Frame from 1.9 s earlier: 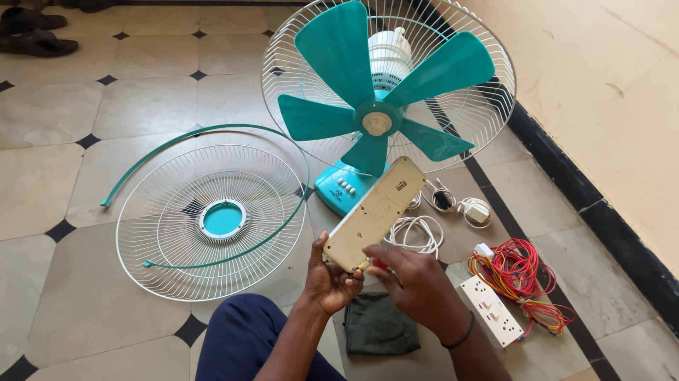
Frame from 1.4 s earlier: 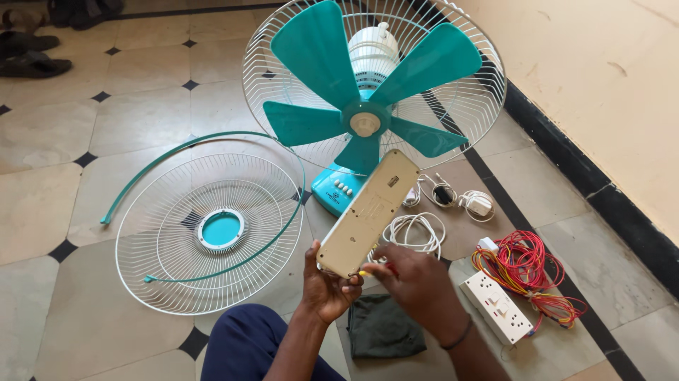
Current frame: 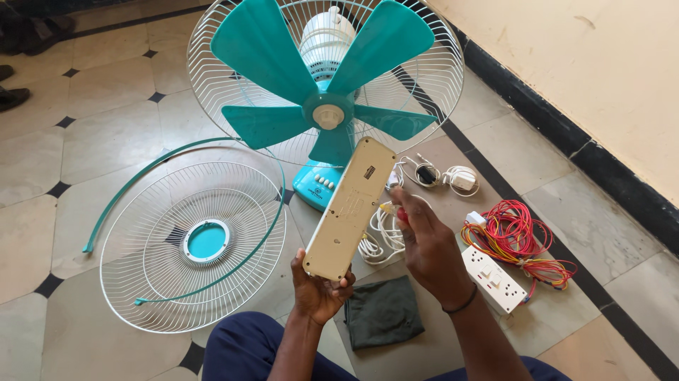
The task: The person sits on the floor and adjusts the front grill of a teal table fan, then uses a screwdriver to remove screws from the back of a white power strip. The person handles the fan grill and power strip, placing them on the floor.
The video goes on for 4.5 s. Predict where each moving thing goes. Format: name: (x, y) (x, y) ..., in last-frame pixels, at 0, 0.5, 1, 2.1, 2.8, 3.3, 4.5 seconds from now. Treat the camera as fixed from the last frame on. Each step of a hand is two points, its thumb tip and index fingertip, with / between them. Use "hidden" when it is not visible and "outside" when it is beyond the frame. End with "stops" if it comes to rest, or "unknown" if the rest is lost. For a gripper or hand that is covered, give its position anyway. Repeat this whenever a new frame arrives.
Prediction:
cream power strip with colored sockets: (350, 210) (358, 212) (358, 213) (371, 219) (371, 221) (379, 225) (378, 240)
yellow and red screwdriver: (399, 213) (414, 216) (409, 215) (465, 192) (467, 192) (466, 197) (414, 215)
left hand: (298, 249)/(339, 252) (301, 251)/(346, 256) (303, 252)/(346, 256) (306, 255)/(353, 261) (308, 255)/(354, 262) (314, 257)/(357, 264) (332, 221)/(352, 198)
right hand: (397, 219)/(396, 189) (395, 215)/(422, 215) (399, 215)/(402, 196) (458, 191)/(482, 191) (460, 189)/(479, 186) (446, 187)/(478, 207) (394, 226)/(384, 212)

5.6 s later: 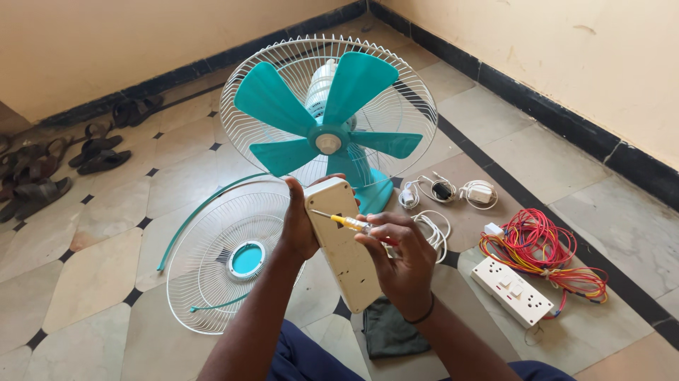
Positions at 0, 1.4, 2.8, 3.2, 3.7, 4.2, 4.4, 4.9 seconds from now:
cream power strip with colored sockets: (346, 246) (334, 249) (335, 254) (334, 255) (334, 259) stops
yellow and red screwdriver: (356, 224) (354, 229) (352, 237) (343, 236) (338, 239) (367, 229) (367, 227) (362, 230)
left hand: (285, 180)/(341, 177) (313, 188)/(336, 187) (318, 200)/(339, 194) (297, 189)/(334, 190) (301, 195)/(334, 193) (280, 198)/(329, 194) stops
right hand: (359, 237)/(374, 231) (371, 242)/(384, 241) (357, 247)/(375, 243) (353, 256)/(368, 239) (348, 260)/(359, 242) (375, 237)/(392, 233) (374, 236)/(391, 231) (369, 247)/(377, 222)

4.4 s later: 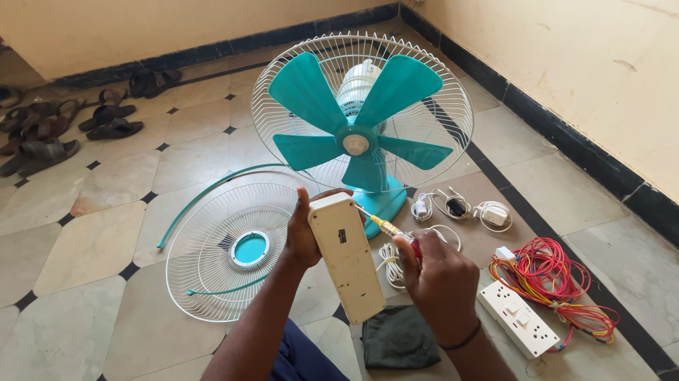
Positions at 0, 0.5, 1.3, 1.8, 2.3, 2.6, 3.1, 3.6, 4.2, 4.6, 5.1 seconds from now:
cream power strip with colored sockets: (347, 260) (346, 260) (342, 255) (329, 256) (342, 256) (340, 257) (346, 259) (349, 260) (344, 228) (349, 219) (356, 214)
yellow and red screwdriver: (392, 231) (386, 233) (384, 230) (367, 227) (380, 224) (376, 226) (384, 226) (387, 222) (391, 200) (403, 197) (411, 204)
left hand: (300, 188)/(352, 192) (303, 192)/(349, 194) (308, 198)/(344, 196) (287, 201)/(322, 197) (298, 193)/(336, 192) (297, 194)/(335, 193) (308, 197)/(343, 196) (316, 197)/(348, 197) (321, 162)/(353, 169) (325, 157)/(361, 163) (334, 153)/(372, 159)
right hand: (397, 241)/(415, 238) (391, 252)/(402, 227) (392, 238)/(409, 244) (375, 244)/(383, 228) (389, 239)/(401, 221) (382, 240)/(394, 228) (393, 230)/(397, 225) (394, 233)/(396, 221) (402, 209)/(415, 222) (407, 208)/(416, 206) (415, 218)/(419, 213)

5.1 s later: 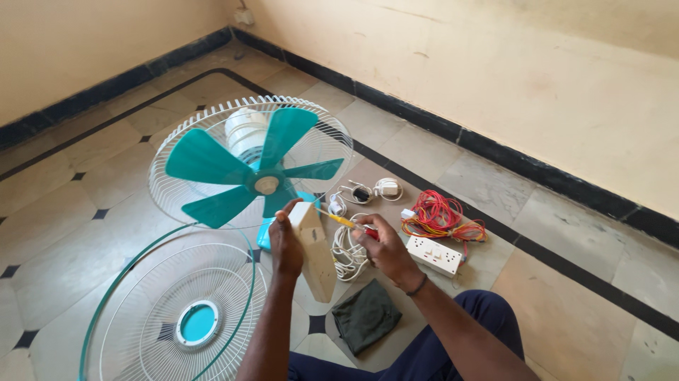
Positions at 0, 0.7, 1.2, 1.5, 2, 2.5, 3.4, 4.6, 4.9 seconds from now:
cream power strip with colored sockets: (314, 253) (315, 253) (322, 253) (326, 252) (326, 253) (326, 254) (327, 255) (325, 259) (320, 259)
yellow and red screwdriver: (349, 224) (350, 226) (353, 230) (356, 232) (363, 229) (361, 227) (360, 226) (342, 243) (337, 240)
left hand: (278, 216)/(302, 202) (285, 210)/(306, 199) (293, 212)/(316, 205) (298, 207)/(321, 202) (299, 206)/(324, 200) (296, 206)/(323, 201) (293, 204)/(322, 199) (286, 206)/(320, 202) (285, 208)/(317, 203)
right hand: (358, 233)/(357, 228) (361, 228)/(359, 235) (363, 239)/(364, 239) (360, 243)/(364, 239) (364, 238)/(372, 233) (361, 235)/(374, 228) (358, 234)/(371, 228) (341, 248)/(349, 239) (337, 250)/(345, 238)

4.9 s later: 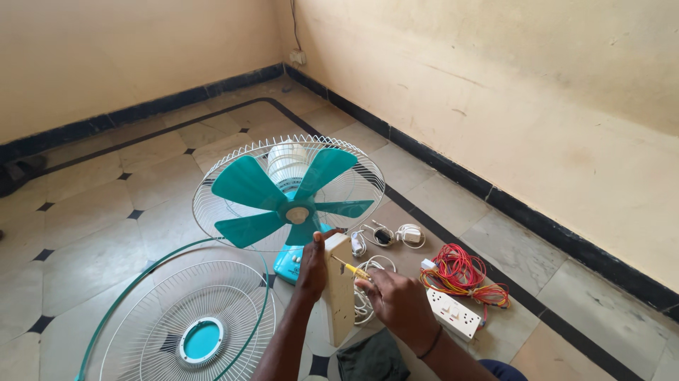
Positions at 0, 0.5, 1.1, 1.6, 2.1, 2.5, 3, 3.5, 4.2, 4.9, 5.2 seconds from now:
cream power strip with colored sockets: (338, 290) (340, 290) (344, 292) (342, 287) (337, 275) (337, 273) (331, 265) (326, 276) (330, 280) (326, 273) (326, 274)
yellow and red screwdriver: (360, 274) (358, 268) (364, 277) (358, 269) (384, 274) (376, 283) (368, 284) (364, 282) (371, 284) (380, 292) (378, 304)
left hand: (315, 234)/(343, 234) (317, 232)/(343, 234) (320, 228)/(347, 232) (320, 231)/(345, 232) (286, 219)/(330, 218) (283, 221)/(329, 218) (280, 222)/(326, 216) (271, 231)/(315, 223) (271, 232)/(314, 223) (263, 227)/(305, 216) (257, 229)/(305, 219)
right hand: (359, 284)/(368, 274) (357, 273)/(368, 272) (354, 288)/(370, 267) (360, 265)/(369, 274) (386, 280)/(388, 281) (372, 286)/(377, 277) (361, 293)/(369, 287) (364, 282)/(369, 280) (368, 291)/(374, 276) (382, 302)/(385, 287) (381, 314)/(383, 299)

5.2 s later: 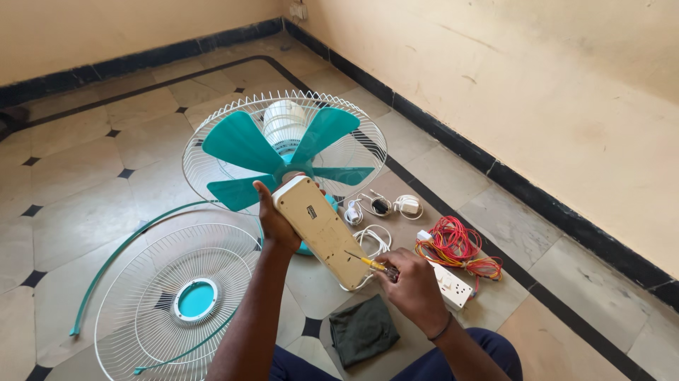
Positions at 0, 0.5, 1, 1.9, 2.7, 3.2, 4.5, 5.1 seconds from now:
cream power strip with colored sockets: (323, 234) (329, 234) (331, 234) (323, 236) (316, 231) (324, 232) (346, 247) (349, 258)
yellow and red screwdriver: (373, 265) (358, 270) (363, 277) (394, 270) (396, 281) (407, 262) (408, 253) (381, 241)
left hand: (253, 185)/(303, 177) (268, 184)/(314, 176) (265, 185)/(314, 177) (245, 185)/(298, 177) (234, 186)/(289, 176) (259, 179)/(297, 173) (302, 193)/(350, 195) (319, 205)/(350, 208)
right hand: (376, 274)/(379, 260) (362, 280)/(364, 271) (358, 282)/(368, 277) (397, 271)/(403, 267) (391, 286)/(398, 279) (378, 272)/(399, 274) (403, 255)/(396, 258) (383, 254)/(391, 239)

